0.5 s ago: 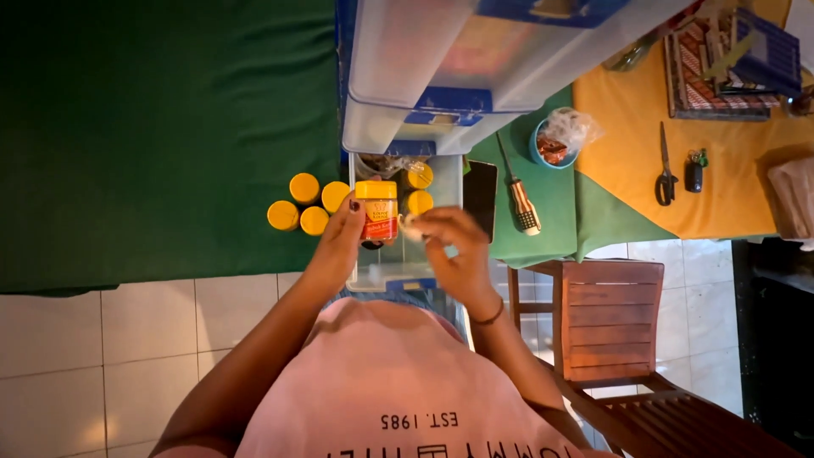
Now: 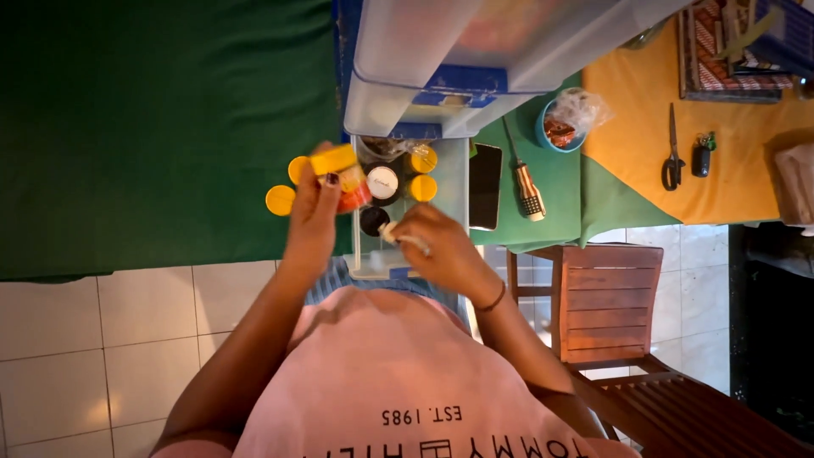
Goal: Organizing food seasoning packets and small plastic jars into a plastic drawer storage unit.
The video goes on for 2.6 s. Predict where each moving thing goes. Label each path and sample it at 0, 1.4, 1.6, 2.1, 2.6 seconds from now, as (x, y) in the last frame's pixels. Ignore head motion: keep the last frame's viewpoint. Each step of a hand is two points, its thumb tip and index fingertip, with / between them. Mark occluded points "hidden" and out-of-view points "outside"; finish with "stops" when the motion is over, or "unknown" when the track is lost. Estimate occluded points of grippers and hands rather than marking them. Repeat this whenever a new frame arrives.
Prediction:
small yellow-lidded jar with red label: (341, 178) (303, 164) stops
small yellow-lidded jar with red label: (421, 190) (417, 196) (418, 200) (411, 203) (403, 199)
crumpled white wiping cloth: (390, 233) hidden hidden hidden (457, 186)
left hand: (334, 180)/(339, 150) (309, 184)/(283, 151) (315, 183)/(288, 148) (379, 216)/(366, 171) (384, 204)/(408, 197)
right hand: (405, 246)/(396, 237) (435, 205)/(431, 185) (427, 218)/(425, 177) (433, 202)/(429, 173) (457, 199)/(458, 157)

